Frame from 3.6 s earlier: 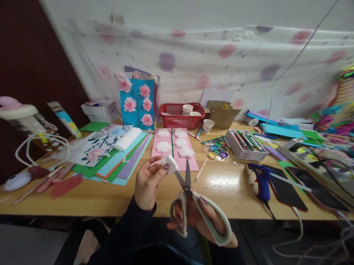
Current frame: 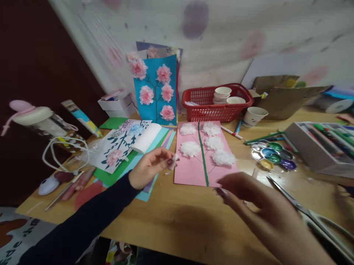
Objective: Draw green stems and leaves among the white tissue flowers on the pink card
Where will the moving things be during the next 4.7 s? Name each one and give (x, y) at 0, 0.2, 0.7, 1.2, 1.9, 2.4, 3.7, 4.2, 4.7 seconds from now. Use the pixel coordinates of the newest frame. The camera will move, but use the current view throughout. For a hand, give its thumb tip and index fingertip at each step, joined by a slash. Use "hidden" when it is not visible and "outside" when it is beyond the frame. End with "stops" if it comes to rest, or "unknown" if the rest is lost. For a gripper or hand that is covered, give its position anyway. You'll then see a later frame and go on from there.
small white tissue piece: (173, 162) (192, 173) (192, 178) (193, 180) (195, 178) (198, 183) (186, 172) (182, 170) (198, 179)
small white tissue piece: hidden hidden hidden hidden hidden hidden (195, 180) (198, 185) (187, 200)
left hand: (174, 159)/(167, 162) (194, 171)/(185, 173) (195, 176)/(188, 178) (194, 177)/(188, 179) (184, 179)/(185, 174) (196, 184)/(196, 183) (186, 173)/(187, 174) (180, 166)/(182, 168) (196, 181)/(191, 182)
right hand: (220, 196)/(220, 192) (191, 174)/(187, 179) (196, 179)/(190, 185) (196, 181)/(190, 186) (198, 183)/(201, 187) (193, 191)/(201, 191) (201, 180)/(205, 188) (203, 178)/(207, 185) (205, 178)/(203, 183)

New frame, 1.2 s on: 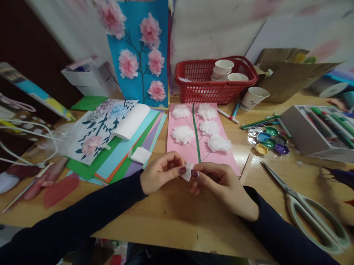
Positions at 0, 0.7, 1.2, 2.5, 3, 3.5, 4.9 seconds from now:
small white tissue piece: (188, 172) (190, 169) (194, 174) (180, 162) (175, 159) (194, 170) (227, 191)
small white tissue piece: hidden hidden hidden (188, 167) (191, 173) (180, 189) (180, 189)
left hand: (190, 168)/(182, 169) (178, 169)/(178, 164) (191, 175)/(191, 173) (180, 162)/(181, 163) (172, 156)/(174, 158) (191, 172)/(185, 173) (226, 191)/(217, 178)
right hand: (192, 173)/(184, 178) (194, 175)/(197, 179) (188, 184)/(196, 182) (197, 170)/(201, 178) (201, 169)/(204, 175) (203, 170)/(199, 174) (252, 181)/(249, 180)

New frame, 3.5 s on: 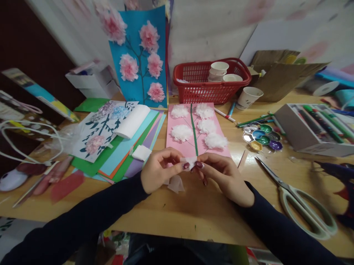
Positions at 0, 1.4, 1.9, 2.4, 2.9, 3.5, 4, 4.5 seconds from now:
wooden pencil: (242, 161) hidden (299, 156) (282, 177) (257, 169) (252, 164) (242, 159) (251, 162)
small white tissue piece: (190, 163) (220, 180) (215, 164) (216, 151) (217, 151) hidden hidden hidden
left hand: (188, 166)/(182, 166) (218, 180)/(211, 170) (217, 162)/(209, 156) (222, 146)/(219, 147) (223, 148)/(219, 147) (206, 161)/(206, 146) (203, 162)/(204, 148) (203, 162)/(205, 149)
right hand: (198, 163)/(196, 168) (246, 175)/(244, 174) (297, 165)/(282, 158) (282, 160)/(265, 181) (251, 152)/(246, 169) (241, 149)/(240, 164) (234, 147)/(237, 163) (253, 145)/(245, 167)

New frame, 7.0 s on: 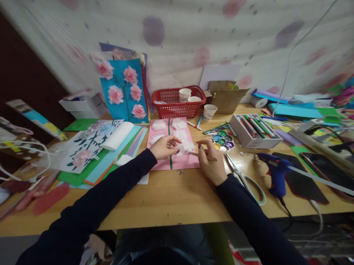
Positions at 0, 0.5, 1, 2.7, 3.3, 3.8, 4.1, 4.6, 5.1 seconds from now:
wooden pencil: (200, 156) (201, 157) (198, 157) (204, 154) (195, 154) (188, 163) (183, 168) (189, 169) (183, 173)
small white tissue piece: (144, 179) (144, 179) (144, 179) (144, 179) (159, 164) (175, 177) (173, 174) (175, 172) (174, 178)
left hand: (180, 147)/(180, 143) (187, 149)/(186, 145) (182, 160)/(180, 136) (148, 159)/(149, 156) (166, 170)/(158, 161) (179, 182)/(172, 173) (176, 177)/(173, 173) (176, 177)/(170, 177) (177, 181)/(169, 182)
right hand: (200, 148)/(197, 146) (201, 150)/(196, 146) (196, 151)/(193, 146) (204, 148)/(202, 144) (197, 151)/(193, 158) (177, 178)/(178, 181) (180, 172)/(179, 176) (181, 174)/(181, 174) (179, 177)/(176, 179)

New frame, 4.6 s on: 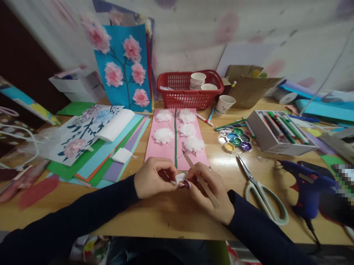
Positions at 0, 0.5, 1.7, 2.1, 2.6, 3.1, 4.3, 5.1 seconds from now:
wooden pencil: (199, 177) (191, 182) (191, 182) (190, 177) (186, 174) (186, 174) (216, 170) (219, 160)
small white tissue piece: (181, 178) (177, 185) (175, 184) (176, 182) (178, 184) (180, 184) (174, 160) (198, 147)
left hand: (182, 186)/(174, 183) (182, 190)/(172, 190) (169, 185)/(167, 188) (172, 184)/(167, 186) (175, 186)/(171, 189) (178, 185)/(173, 188) (174, 162)/(171, 151) (195, 154)/(196, 143)
right hand: (188, 182)/(189, 183) (186, 186)/(182, 189) (182, 187)/(181, 191) (187, 185)/(181, 188) (186, 186)/(182, 189) (186, 187)/(184, 189) (237, 165)/(209, 169) (227, 147)/(212, 158)

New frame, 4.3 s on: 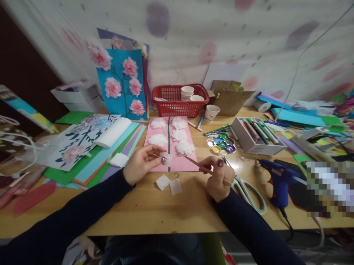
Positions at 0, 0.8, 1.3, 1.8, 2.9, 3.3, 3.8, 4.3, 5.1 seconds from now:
wooden pencil: (202, 166) (205, 159) (201, 161) (198, 162) (201, 162) (207, 161) (207, 168) (193, 179) (207, 164)
small white tissue piece: (166, 159) (188, 149) (190, 150) hidden hidden hidden hidden hidden hidden
small white tissue piece: (163, 182) (163, 182) (163, 182) (163, 182) (163, 182) (163, 182) (162, 179) (156, 183) (144, 203)
small white tissue piece: (175, 187) (175, 187) (175, 187) (175, 187) (175, 187) (175, 187) (172, 176) (172, 182) (174, 169)
left hand: (166, 161)/(164, 152) (186, 156)/(187, 146) (187, 154)/(189, 145) (183, 165)/(180, 141) (182, 163)/(180, 142) (165, 175)/(162, 172) (165, 178)/(163, 169) (160, 189)/(161, 173) (176, 163)/(173, 160)
right hand: (216, 160)/(197, 167) (210, 147)/(200, 159) (206, 151)/(197, 161) (199, 155)/(195, 163) (209, 153)/(198, 161) (214, 150)/(203, 161) (222, 155)/(203, 167) (193, 163)/(190, 179) (219, 149)/(204, 164)

